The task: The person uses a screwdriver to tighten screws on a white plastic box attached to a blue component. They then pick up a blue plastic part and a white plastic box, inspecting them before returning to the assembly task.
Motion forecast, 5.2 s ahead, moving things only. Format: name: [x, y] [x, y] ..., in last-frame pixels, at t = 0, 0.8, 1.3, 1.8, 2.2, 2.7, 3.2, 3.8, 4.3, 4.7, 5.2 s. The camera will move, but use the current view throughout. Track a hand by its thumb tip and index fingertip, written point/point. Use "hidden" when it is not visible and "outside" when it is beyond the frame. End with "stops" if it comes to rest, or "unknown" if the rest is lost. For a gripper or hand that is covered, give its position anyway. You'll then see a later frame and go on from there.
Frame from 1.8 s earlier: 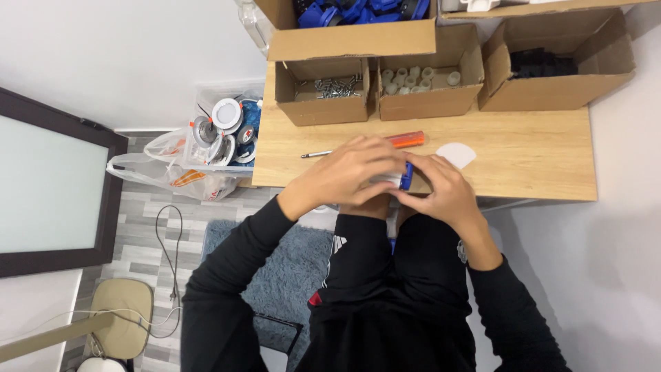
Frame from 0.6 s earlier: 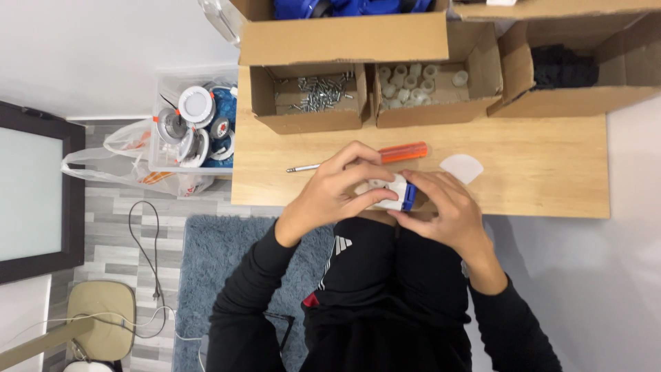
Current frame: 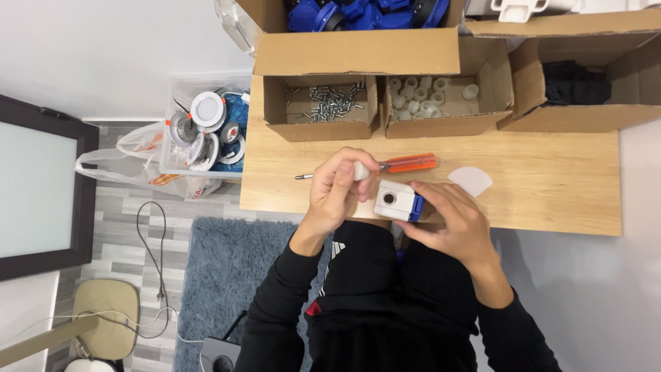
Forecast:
small white plastic threaded cap: [359, 170] [433, 99] hidden hidden hidden hidden hidden hidden hidden hidden hidden
orange-handled screwdriver: [383, 166] [383, 166] [383, 166] [383, 166] [377, 171] [392, 215] [494, 262] [519, 256] [511, 255] stops
left hand: [347, 162]/[376, 161] [447, 105]/[438, 92] [442, 128]/[450, 112] [352, 168]/[360, 161] [341, 177]/[340, 177] [339, 205]/[337, 201] [411, 249]/[401, 211] [411, 221]/[407, 190] stops
right hand: [399, 217]/[411, 182] [399, 219]/[413, 184] [397, 221]/[410, 185] [398, 224]/[407, 186] [397, 224]/[408, 187] [453, 269]/[463, 214] [523, 288]/[525, 270] [564, 272]/[564, 262] [553, 265]/[548, 257] [541, 268]/[547, 257] [549, 256]/[534, 249]

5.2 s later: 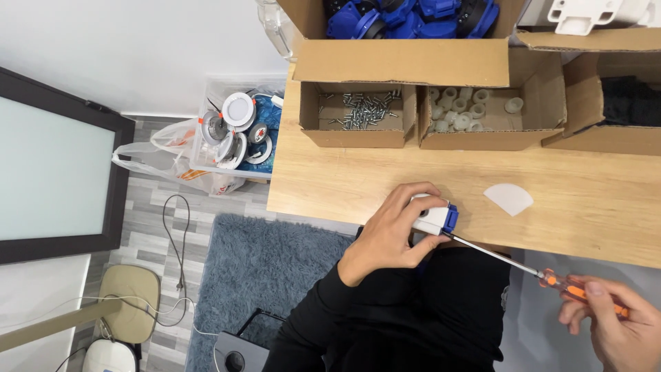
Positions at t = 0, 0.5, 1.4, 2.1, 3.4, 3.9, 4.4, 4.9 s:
right hand: [594, 287]/[576, 277] [576, 301]/[587, 281] [585, 290]/[585, 285] [580, 296]/[590, 284] [576, 305]/[595, 287] [581, 304]/[595, 290] [583, 301]/[592, 290] [590, 293]/[582, 284]

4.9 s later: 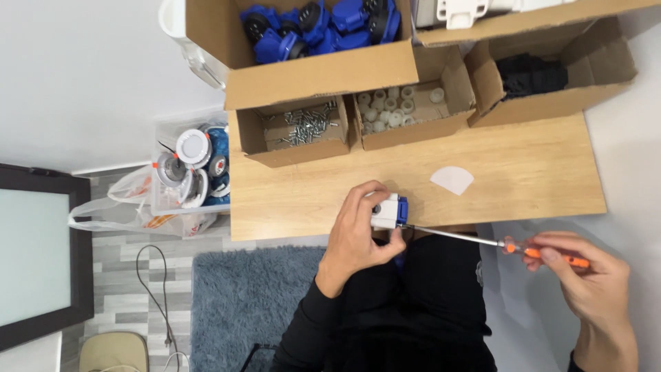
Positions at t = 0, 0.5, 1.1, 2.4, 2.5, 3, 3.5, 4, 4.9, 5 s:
orange-handled screwdriver: [509, 245] [519, 241] [533, 230] [518, 234] [514, 232] [515, 231] [507, 233] [507, 235] [502, 232] [502, 232]
left hand: [398, 228]/[385, 195] [406, 225]/[396, 197] [347, 169]/[341, 163] [408, 217]/[402, 200] [409, 218]/[401, 201] [419, 227]/[411, 203] [418, 232]/[411, 207] [419, 233]/[418, 202] [404, 228]/[418, 204] [404, 228]/[418, 204]
right hand: [544, 250]/[537, 244] [553, 261]/[553, 250] [565, 256]/[572, 237] [567, 241]/[567, 232] [563, 240]/[563, 231] [563, 237]/[556, 230] [546, 237]/[536, 239] [551, 246]/[539, 226] [530, 243]/[527, 232] [529, 245]/[527, 232]

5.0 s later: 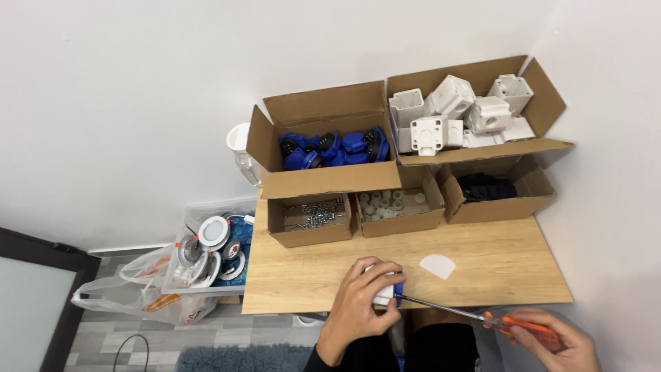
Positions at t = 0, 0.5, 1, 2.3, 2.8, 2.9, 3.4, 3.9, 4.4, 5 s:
orange-handled screwdriver: [489, 319] [489, 316] [494, 317] [494, 331] [490, 323] [492, 326] [493, 324] [495, 322] [495, 324] [502, 321]
small metal screw: hidden hidden hidden [398, 305] [397, 305] [397, 307] [398, 305] [398, 303] [398, 302] [373, 268]
right hand: [514, 332]/[511, 319] [514, 316]/[511, 312] [525, 310]/[512, 317] [524, 329]/[517, 322] [517, 331]/[512, 315] [523, 323]/[512, 319] [525, 322]/[512, 314] [522, 339]/[522, 327] [525, 329]/[519, 320] [532, 339]/[532, 326]

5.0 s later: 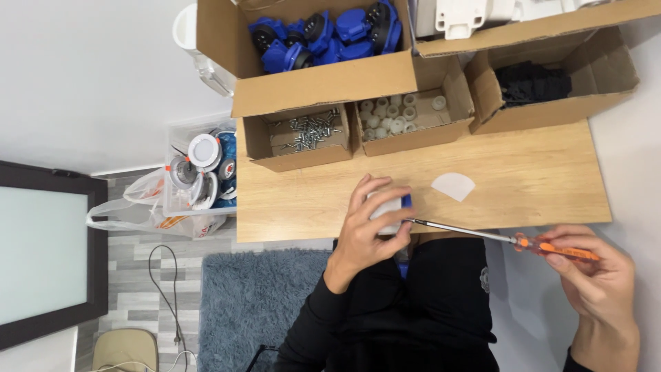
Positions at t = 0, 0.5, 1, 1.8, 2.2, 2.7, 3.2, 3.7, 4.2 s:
orange-handled screwdriver: [521, 242] [531, 235] [535, 229] [537, 236] [521, 237] [519, 233] [517, 234] stops
small metal screw: [380, 193] [348, 155] hidden hidden hidden hidden hidden hidden hidden
left hand: [411, 221]/[413, 213] [351, 167]/[343, 160] [399, 223]/[385, 183] [412, 222]/[396, 204] [403, 215]/[403, 207] [410, 218]/[411, 206] stops
right hand: [551, 259]/[555, 247] [563, 252]/[567, 239] [581, 244]/[580, 230] [590, 247]/[596, 240] [574, 245]/[580, 236] [570, 236]/[571, 231] [567, 227]/[561, 234] [556, 235]/[552, 241] [543, 258]/[558, 242]

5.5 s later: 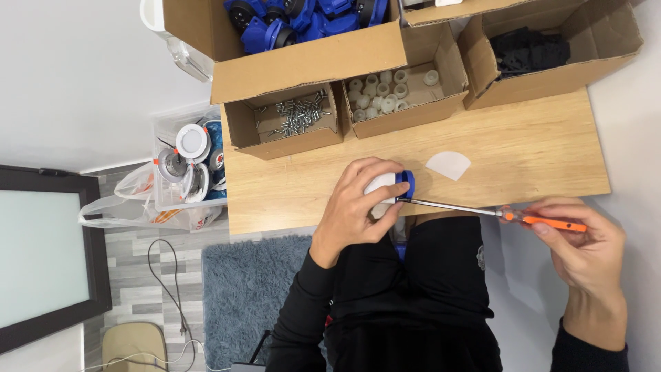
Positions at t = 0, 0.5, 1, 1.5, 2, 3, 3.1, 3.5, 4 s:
right hand: [535, 225]/[540, 214] [544, 217]/[542, 212] [546, 214]/[534, 208] [535, 227]/[542, 207] [539, 223]/[547, 208] [548, 209]/[534, 204] [546, 214]/[537, 207] [538, 229]/[544, 225] [548, 225]/[546, 217]

